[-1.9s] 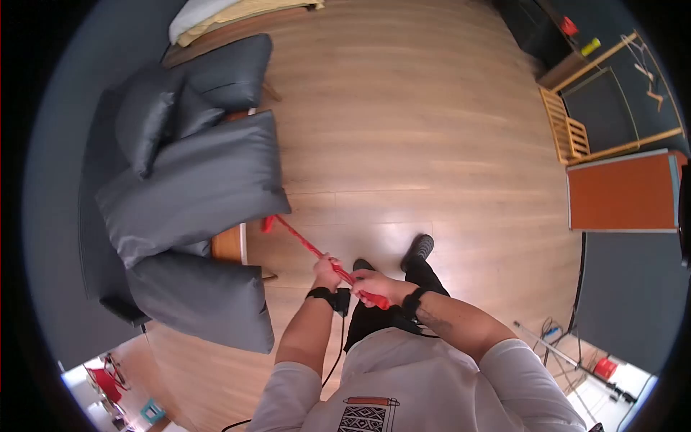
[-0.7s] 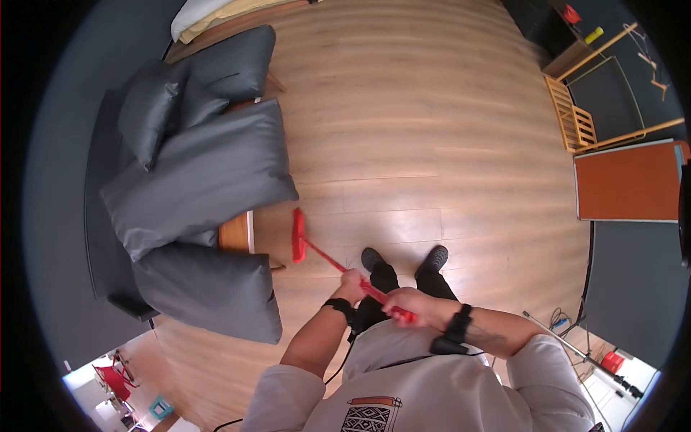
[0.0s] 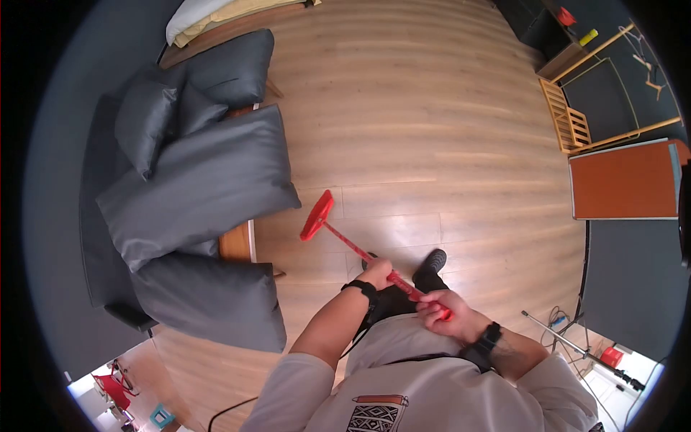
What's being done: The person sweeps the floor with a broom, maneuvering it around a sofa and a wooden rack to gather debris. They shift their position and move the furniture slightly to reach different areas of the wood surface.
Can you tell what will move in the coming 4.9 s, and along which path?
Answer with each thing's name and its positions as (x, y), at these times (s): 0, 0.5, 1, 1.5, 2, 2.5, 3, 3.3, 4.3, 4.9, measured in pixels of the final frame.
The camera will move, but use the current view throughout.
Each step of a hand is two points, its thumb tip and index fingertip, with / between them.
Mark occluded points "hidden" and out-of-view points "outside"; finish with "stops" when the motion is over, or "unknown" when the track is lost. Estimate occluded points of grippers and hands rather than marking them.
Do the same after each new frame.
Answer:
red broom: (356, 248) (387, 239) (446, 260) (473, 251) (518, 268) (537, 270) (537, 229) (552, 241) (583, 248) (598, 261)
left hand: (385, 267)/(387, 264) (419, 268)/(419, 262) (461, 289)/(462, 287) (476, 283)/(474, 281) (507, 297)/(505, 296) (521, 296)/(516, 295) (525, 267)/(522, 267) (541, 276)/(540, 276) (567, 277)/(566, 276) (584, 284)/(584, 284)
right hand: (422, 300)/(417, 302) (457, 315)/(459, 312) (500, 321)/(498, 323) (518, 317)/(521, 320) (556, 333)/(557, 331) (559, 324)/(560, 324) (567, 295)/(568, 295) (582, 295)/(583, 296) (605, 299)/(605, 298) (616, 302)/(616, 302)

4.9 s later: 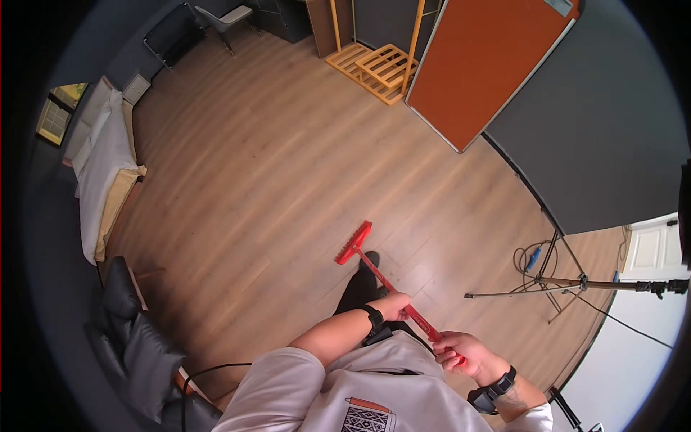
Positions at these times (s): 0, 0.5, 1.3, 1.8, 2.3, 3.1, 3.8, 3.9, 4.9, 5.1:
red broom: (382, 279) (401, 247) (440, 191) (460, 161) (504, 144) (511, 126) (517, 121) (515, 121) (549, 130) (552, 135)
left hand: (411, 302)/(411, 302) (426, 279)/(427, 278) (467, 227)/(467, 227) (483, 195)/(483, 194) (520, 174)/(518, 174) (524, 157)/(522, 156) (531, 155)/(529, 153) (529, 156)/(527, 153) (562, 157)/(560, 156) (563, 162)/(562, 162)
right hand: (437, 344)/(441, 340) (456, 306)/(453, 307) (508, 223)/(498, 221) (533, 186)/(522, 186) (572, 162)/(563, 160) (572, 143)/(565, 142) (573, 132)/(567, 132) (572, 133)/(565, 132) (599, 154)/(592, 153) (599, 156)/(593, 155)

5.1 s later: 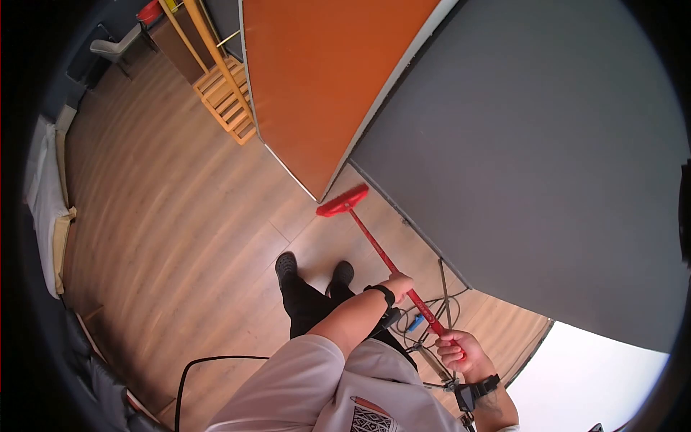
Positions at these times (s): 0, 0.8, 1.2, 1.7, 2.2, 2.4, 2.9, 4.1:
red broom: (382, 254) (396, 269) (410, 276) (406, 286) (407, 277) (417, 282) (409, 298) (407, 281)
left hand: (410, 285)/(407, 285) (412, 299)/(409, 302) (415, 307)/(409, 306) (396, 326)/(390, 328) (388, 340)/(382, 337) (389, 342)/(383, 339) (382, 345)/(377, 346) (375, 332)/(367, 334)
right hand: (445, 339)/(432, 332) (441, 357)/(428, 348) (424, 367)/(415, 365) (407, 289)/(401, 295) (375, 290)/(377, 291) (383, 295)/(383, 295) (378, 304)/(379, 305) (371, 291)/(375, 292)

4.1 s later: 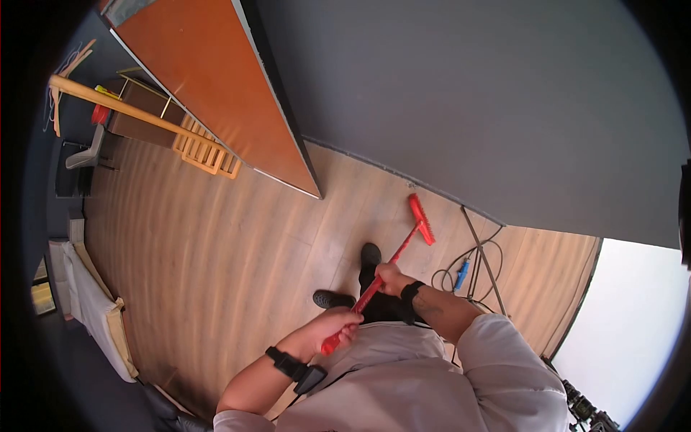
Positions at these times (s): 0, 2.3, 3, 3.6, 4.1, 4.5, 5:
red broom: (397, 253) (373, 249) (351, 261) (402, 252) (384, 230) (347, 263) (319, 276)
left hand: (362, 319)/(354, 322) (339, 329)/(337, 328) (313, 348)/(314, 346) (363, 307)/(362, 307) (341, 292)/(345, 288) (308, 353)/(314, 348) (291, 349)/(296, 347)
right hand: (376, 271)/(379, 271) (354, 275)/(355, 273) (332, 291)/(332, 291) (388, 264)/(388, 264) (364, 243)/(363, 246) (328, 294)/(327, 295) (311, 295)/(314, 298)

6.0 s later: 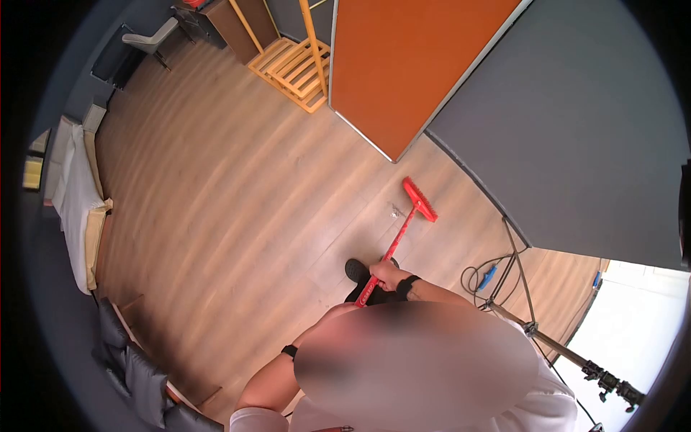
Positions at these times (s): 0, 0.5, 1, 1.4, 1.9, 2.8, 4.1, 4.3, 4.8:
red broom: (393, 245) (376, 268) (378, 260) (360, 298) (346, 277) (437, 257) (434, 277) (448, 278) (465, 278)
left hand: (362, 310)/(362, 310) (358, 362)/(358, 358) (379, 343)/(379, 340) (382, 383)/(378, 380) (361, 350)/(362, 350) (421, 328)/(419, 328) (413, 345)/(412, 343) (434, 353)/(429, 349) (446, 309)/(442, 312)
right hand: (371, 269)/(372, 273) (354, 308)/(357, 312) (366, 291)/(367, 293) (358, 332)/(364, 333) (343, 301)/(343, 302) (413, 282)/(417, 283) (394, 300)/(399, 303) (409, 302)/(416, 306) (436, 283)/(441, 286)

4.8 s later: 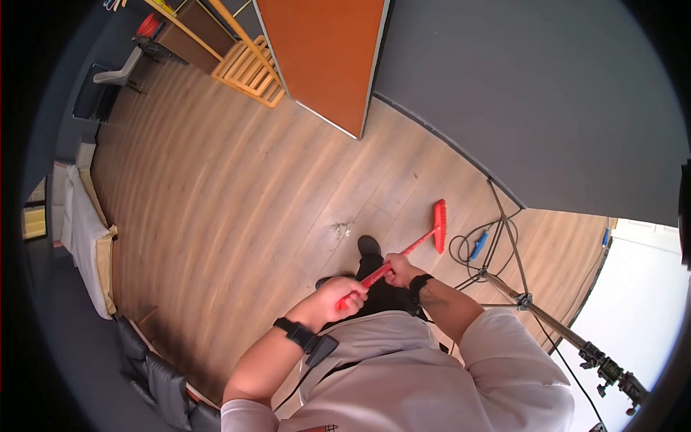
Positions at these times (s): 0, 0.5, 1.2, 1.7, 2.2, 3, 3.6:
red broom: (404, 254) (364, 252) (349, 250) (288, 279) (254, 320) (271, 328) (261, 372)
left hand: (365, 290)/(361, 294) (323, 344)/(324, 336) (308, 332)/(315, 328) (282, 366)/(287, 361) (245, 384)/(244, 384) (254, 379)/(249, 380) (253, 427)/(251, 428)
right hand: (384, 260)/(389, 263) (340, 282)/(346, 286) (333, 278)/(333, 282) (296, 308)/(299, 311) (273, 331)/(275, 332) (291, 331)/(292, 332) (267, 380)/(270, 384)

